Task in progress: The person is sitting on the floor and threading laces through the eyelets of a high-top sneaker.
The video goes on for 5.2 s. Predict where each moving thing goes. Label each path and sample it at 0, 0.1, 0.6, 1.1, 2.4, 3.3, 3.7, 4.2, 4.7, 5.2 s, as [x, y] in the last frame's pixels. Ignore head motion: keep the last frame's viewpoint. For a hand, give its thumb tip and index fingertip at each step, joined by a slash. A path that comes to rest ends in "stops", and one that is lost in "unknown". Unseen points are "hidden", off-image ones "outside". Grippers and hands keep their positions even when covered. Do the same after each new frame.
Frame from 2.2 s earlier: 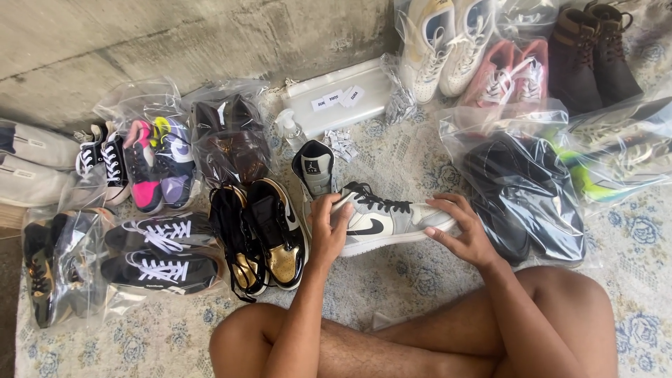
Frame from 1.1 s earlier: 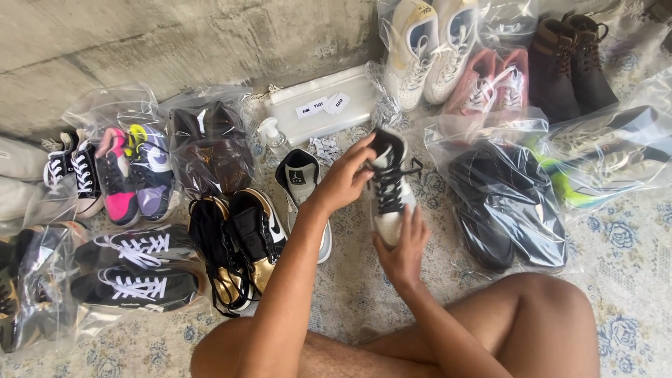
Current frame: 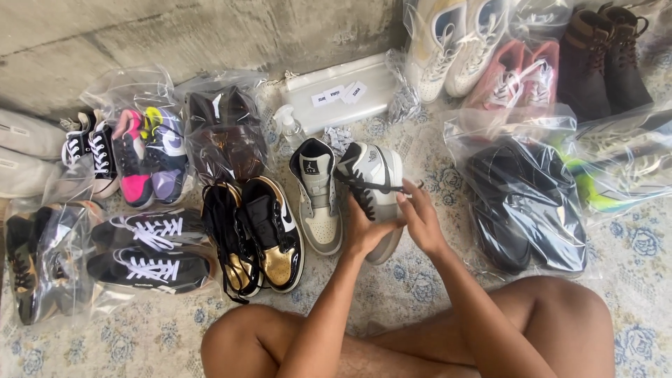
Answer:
grey and white high-top sneaker with black laces: [375, 194] [378, 197] [408, 206] [398, 202] [401, 205] [418, 238] [425, 236] [427, 233] [404, 221] [380, 198]
left hand: [417, 217]/[362, 180] [407, 220]/[356, 184] [415, 260]/[377, 199] [394, 263]/[372, 198] [398, 245]/[377, 201] [388, 272]/[394, 222] [419, 272]/[396, 220] [421, 256]/[396, 228] [412, 250]/[388, 224] [389, 228]/[366, 207]
right hand: [400, 195]/[402, 181] [390, 219]/[399, 193] [403, 223]/[428, 209] [401, 224]/[412, 194] [424, 206]/[428, 181] [378, 279]/[378, 252] [425, 238]/[422, 238] [428, 234]/[452, 216] [380, 238]/[418, 197] [382, 229]/[397, 203]

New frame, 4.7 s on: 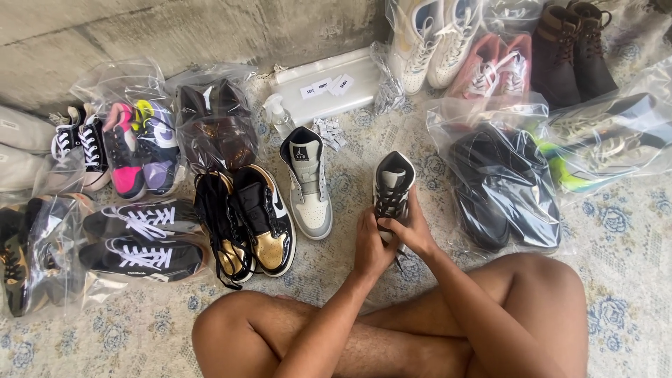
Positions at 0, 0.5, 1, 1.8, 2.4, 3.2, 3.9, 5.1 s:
grey and white high-top sneaker with black laces: [393, 197] [371, 179] [369, 175] [371, 181] stops
left hand: [401, 229]/[378, 206] [379, 209]/[358, 191] [385, 223]/[384, 214] [378, 222]/[386, 227] [380, 218]/[384, 222] [369, 210]/[375, 210] [375, 246]/[372, 255] [373, 237]/[362, 240]
right hand: [370, 215]/[406, 178] [372, 210]/[387, 187] [373, 202]/[375, 216] [378, 237]/[375, 255] [391, 255]/[377, 237] [374, 225]/[366, 232] [375, 252]/[377, 259] [378, 247]/[383, 247]

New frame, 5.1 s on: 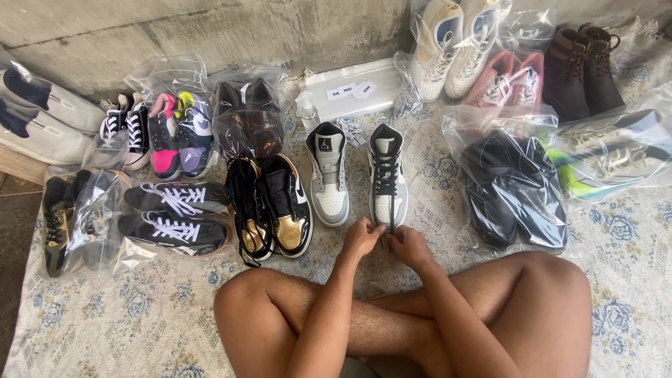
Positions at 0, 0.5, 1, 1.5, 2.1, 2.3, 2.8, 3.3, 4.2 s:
grey and white high-top sneaker with black laces: [387, 176] [387, 176] [387, 176] [387, 176] [385, 167] [384, 166] [394, 183] [403, 187] [420, 208]
left hand: [384, 229]/[374, 232] [388, 251]/[385, 251] [379, 231]/[373, 224] [393, 267]/[390, 232] [381, 219]/[377, 226] [376, 218]/[376, 223] [383, 178]/[374, 162] [439, 225]/[417, 190] [393, 150]/[382, 134]
right hand: [388, 238]/[393, 240] [388, 254]/[393, 251] [393, 222]/[401, 200] [402, 213]/[396, 226] [362, 188]/[383, 144] [367, 190]/[390, 150] [392, 197]/[412, 165] [404, 200]/[409, 171] [413, 203]/[397, 179]

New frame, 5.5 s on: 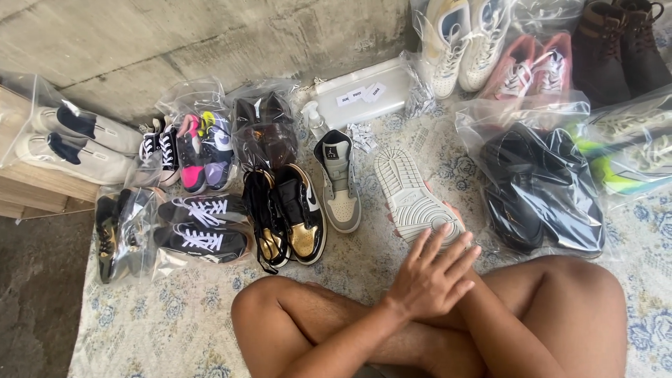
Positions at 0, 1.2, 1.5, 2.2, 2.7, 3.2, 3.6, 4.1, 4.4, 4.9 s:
grey and white high-top sneaker with black laces: [417, 205] [402, 212] [409, 206] [392, 223] [385, 227] [385, 227] [389, 225] [399, 219] [393, 230] [388, 238]
left hand: [473, 282]/[476, 244] [400, 216]/[391, 184] [430, 289]/[437, 257] [388, 191]/[379, 164] [420, 183]/[412, 165] [378, 186]/[375, 171] [370, 178]/[355, 157] [382, 184]/[360, 153] [391, 186]/[385, 166] [408, 193]/[405, 166]
right hand: [422, 223]/[402, 190] [403, 221]/[402, 191] [414, 216]/[415, 186] [389, 229]/[388, 198] [383, 243]/[380, 218] [387, 231]/[384, 199] [407, 216]/[402, 189] [413, 208]/[405, 204] [414, 214]/[397, 219] [394, 255]/[402, 196]

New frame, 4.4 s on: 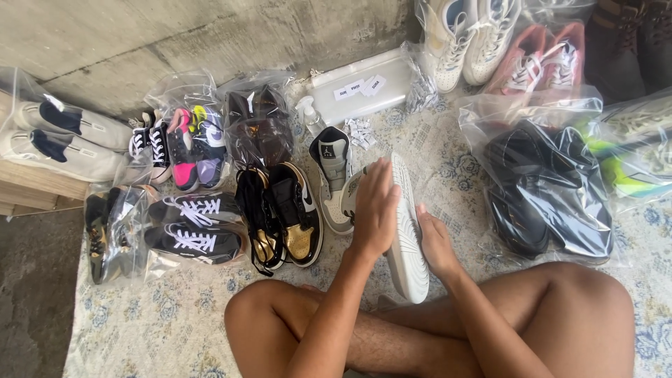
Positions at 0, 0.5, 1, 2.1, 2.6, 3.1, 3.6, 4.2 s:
grey and white high-top sneaker with black laces: [399, 228] [393, 236] [404, 219] [425, 222] [406, 216] [410, 221] [405, 218] [404, 216]
left hand: [398, 183]/[392, 160] [417, 190]/[412, 160] [427, 250]/[425, 215] [373, 156]/[390, 139] [382, 161]/[384, 147] [404, 186]/[389, 174] [387, 193]/[395, 167] [402, 190]/[404, 172]
right hand: [422, 211]/[403, 214] [399, 255]/[409, 191] [442, 235]/[434, 184] [472, 224]/[444, 176] [432, 197]/[424, 177] [418, 185]/[425, 177] [426, 184]/[424, 156] [408, 187]/[412, 182]

